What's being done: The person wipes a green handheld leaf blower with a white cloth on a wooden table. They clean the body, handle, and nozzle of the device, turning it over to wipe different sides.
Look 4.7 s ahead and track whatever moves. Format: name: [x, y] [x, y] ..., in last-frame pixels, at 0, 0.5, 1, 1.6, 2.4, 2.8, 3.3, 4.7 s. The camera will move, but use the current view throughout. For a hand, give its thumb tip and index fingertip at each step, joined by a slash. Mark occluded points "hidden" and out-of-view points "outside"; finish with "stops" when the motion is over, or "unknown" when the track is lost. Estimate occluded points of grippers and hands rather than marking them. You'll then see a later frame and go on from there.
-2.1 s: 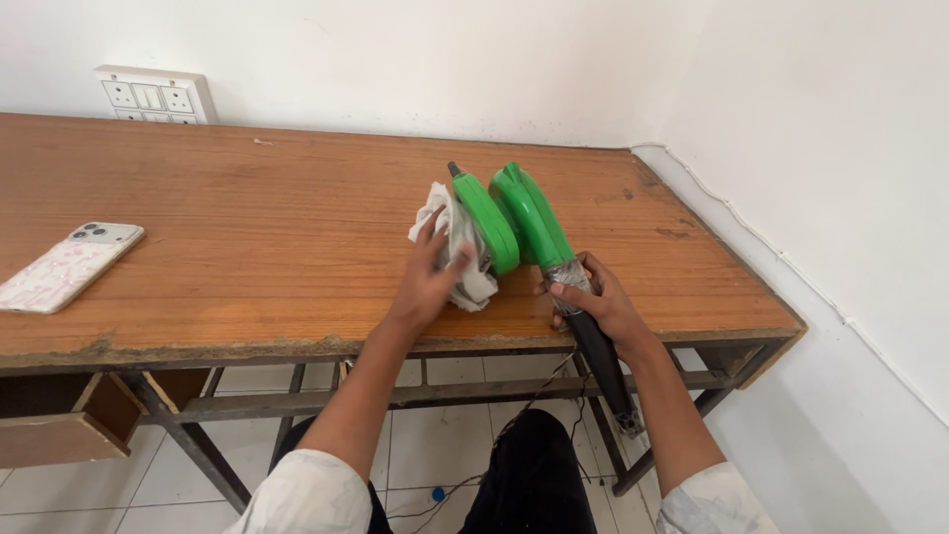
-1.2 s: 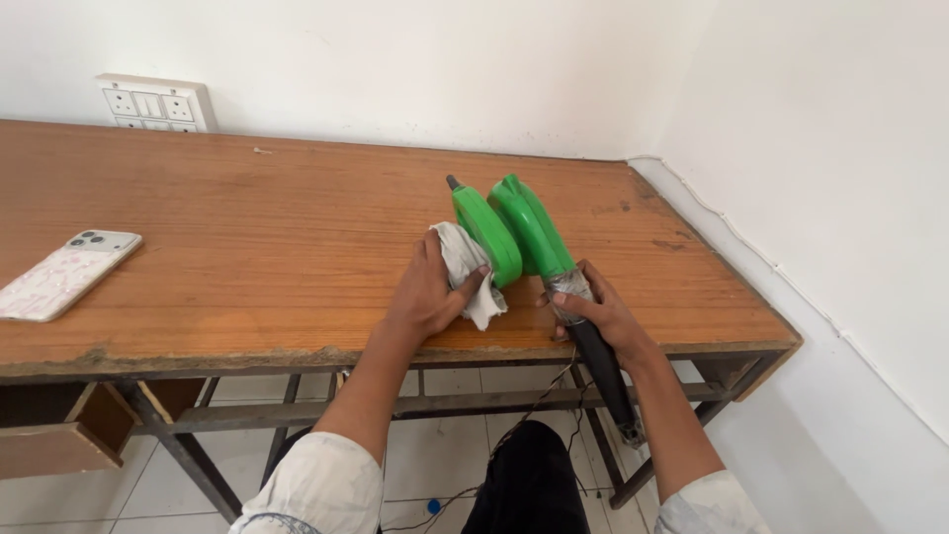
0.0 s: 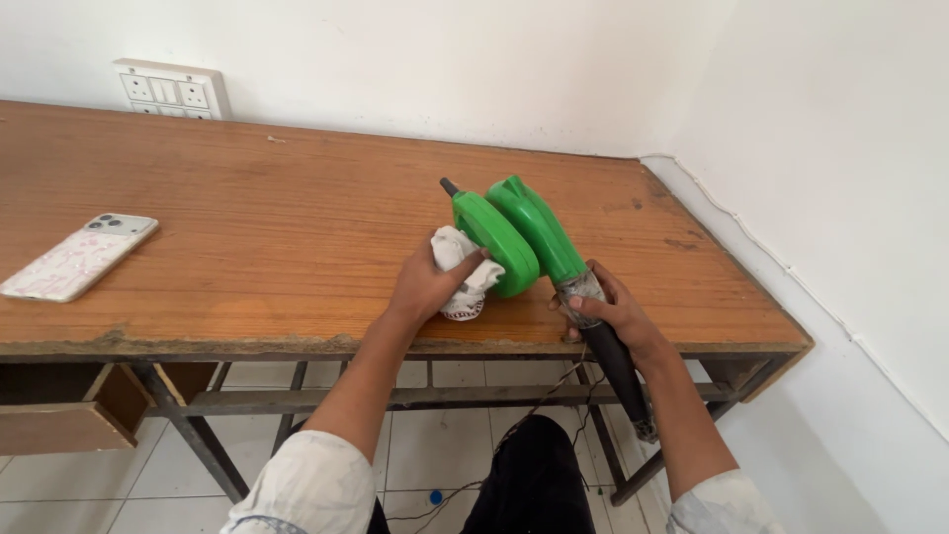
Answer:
white cloth: [464, 271] [464, 268] [464, 270] [465, 270] [471, 269] [467, 272] [451, 245] [469, 275]
left hand: [479, 251]/[458, 240] [473, 248]/[441, 241] [478, 248]/[450, 246] [481, 249]/[442, 247] [480, 295]/[455, 231] [493, 289]/[430, 238] [458, 248]/[439, 257] [488, 297]/[445, 226]

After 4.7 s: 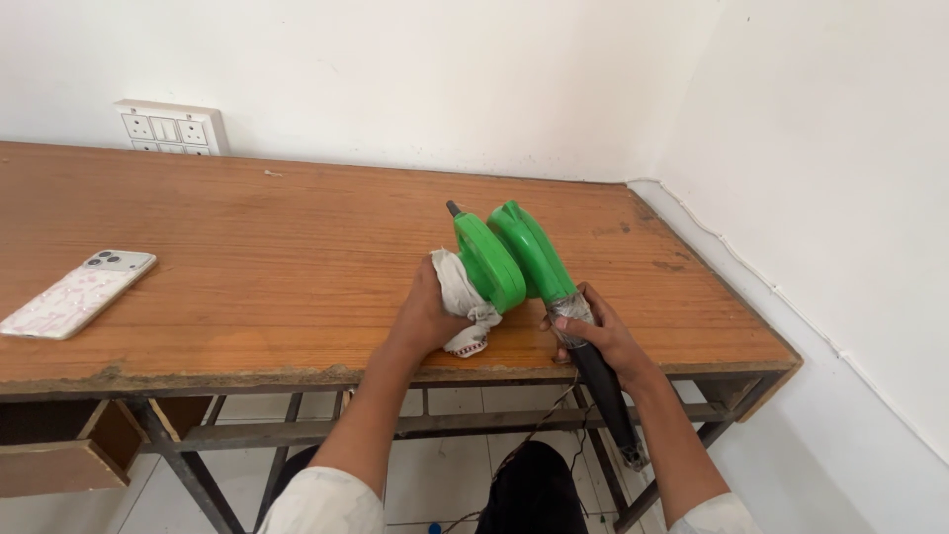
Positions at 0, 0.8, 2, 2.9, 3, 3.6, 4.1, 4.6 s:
green handheld leaf blower: [537, 277] [539, 275] [550, 284] [553, 288] [540, 280] stops
white cloth: [464, 300] [416, 268] [533, 262] [544, 266] [505, 242] [473, 293] [468, 301] [472, 309]
left hand: [483, 321]/[440, 251] [409, 281]/[399, 252] [529, 266]/[520, 254] [540, 291]/[521, 278] [509, 246]/[489, 234] [475, 296]/[473, 257] [470, 283]/[444, 279] [472, 308]/[471, 277]

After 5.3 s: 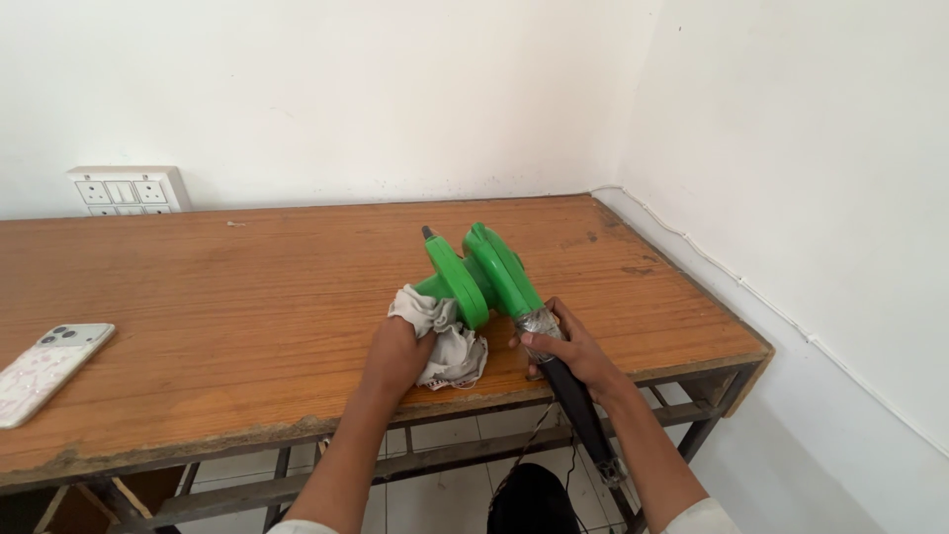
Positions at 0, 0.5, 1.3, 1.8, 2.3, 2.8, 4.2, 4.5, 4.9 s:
white cloth: [443, 338] [443, 336] [448, 340] [451, 340] [437, 331] [442, 319] [444, 335] stops
left hand: [435, 330]/[428, 321] [445, 328]/[426, 318] [444, 328]/[438, 309] [451, 333]/[437, 322] [429, 320]/[416, 303] [434, 292]/[429, 285] [452, 320]/[429, 298] [455, 324]/[430, 286] [456, 321]/[431, 299]

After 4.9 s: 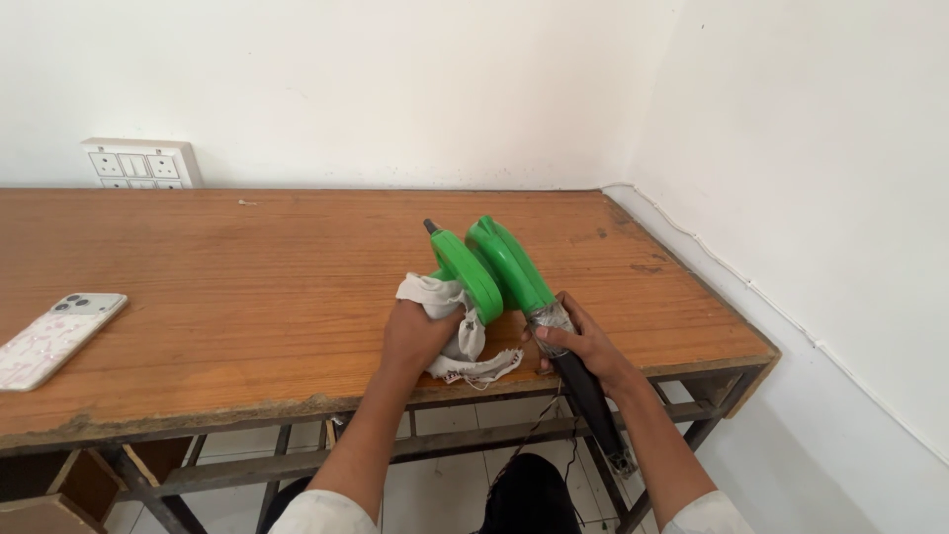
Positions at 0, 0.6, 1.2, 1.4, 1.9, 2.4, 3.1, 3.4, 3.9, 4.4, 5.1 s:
green handheld leaf blower: [516, 291] [516, 287] [515, 295] [508, 286] [491, 294] [497, 279] [478, 297] [474, 302] stops
white cloth: [455, 323] [421, 300] [529, 276] [511, 296] [492, 301] [525, 282] [506, 300] [487, 240] [494, 246] [515, 268] [478, 251]
left hand: [463, 309]/[439, 286] [403, 287]/[400, 264] [543, 287]/[531, 216] [499, 269]/[498, 200] [490, 280]/[484, 241] [448, 293]/[413, 263] [434, 289]/[424, 266] stops
right hand: [539, 330]/[535, 307] [536, 327]/[534, 307] [531, 336]/[532, 311] [540, 334]/[544, 295] [486, 321]/[503, 249] [538, 265]/[534, 236] [536, 302]/[526, 265] [492, 262]/[476, 233] [509, 230]/[506, 232] [521, 280]/[519, 252] [456, 277]/[451, 240]

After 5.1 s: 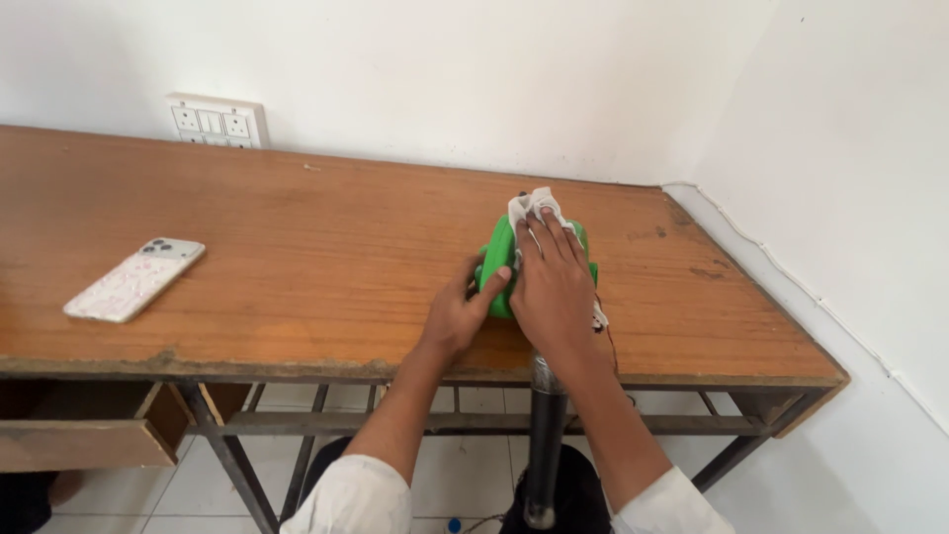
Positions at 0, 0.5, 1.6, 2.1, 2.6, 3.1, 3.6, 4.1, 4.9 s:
green handheld leaf blower: [535, 291] [536, 296] [554, 297] [534, 299] [529, 298] [535, 299] [532, 302] stops
white cloth: [547, 237] [550, 328] [502, 280] [566, 270] [559, 274] [575, 331] [588, 329] [563, 261] [534, 266]
left hand: [503, 272]/[487, 254] [503, 272]/[487, 253] [486, 276]/[482, 267] [504, 272]/[495, 262] [510, 306]/[492, 268] [511, 304]/[491, 260] [504, 305]/[493, 268] stops
right hand: [523, 261]/[522, 225] [563, 302]/[552, 277] [499, 280]/[521, 241] [573, 278]/[594, 248] [542, 294]/[574, 253] [579, 361]/[580, 316] [593, 330]/[601, 293] [573, 269]/[554, 245] [529, 296]/[511, 264]

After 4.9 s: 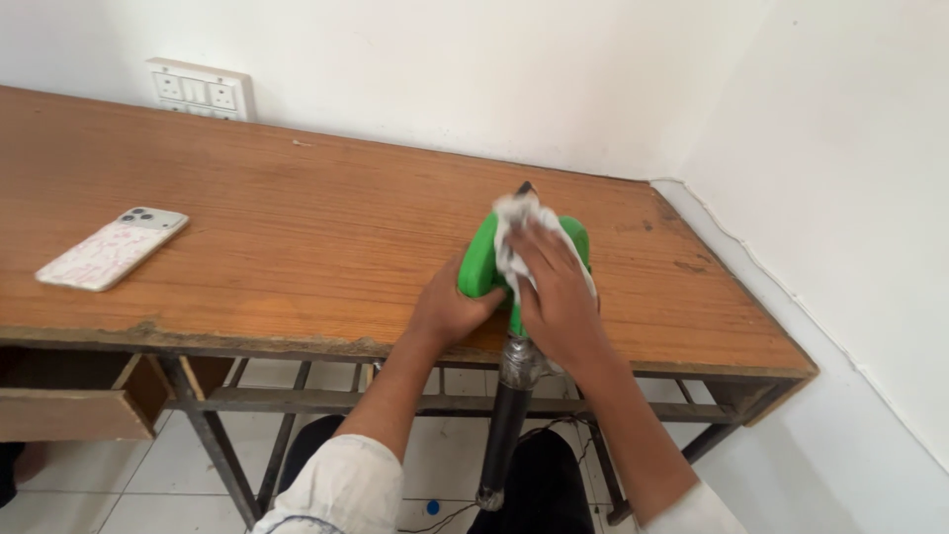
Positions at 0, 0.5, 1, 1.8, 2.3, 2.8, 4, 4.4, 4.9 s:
white cloth: [528, 249] [492, 256] [503, 284] [526, 270] [572, 233] [560, 236] [470, 279] [481, 246] [536, 249]
left hand: [503, 292]/[489, 249] [490, 284]/[477, 252] [502, 292]/[486, 254] [503, 293]/[486, 247] [498, 294]/[487, 249] [493, 289]/[486, 260] [472, 268]/[481, 270] [497, 302]/[495, 274] [498, 300]/[487, 268]
right hand: [522, 280]/[505, 247] [475, 288]/[451, 251] [515, 272]/[494, 241] [550, 216]/[541, 213] [567, 196]/[554, 206] [556, 194]/[547, 212] [463, 260]/[457, 221] [478, 219]/[491, 189] [562, 209]/[553, 166]

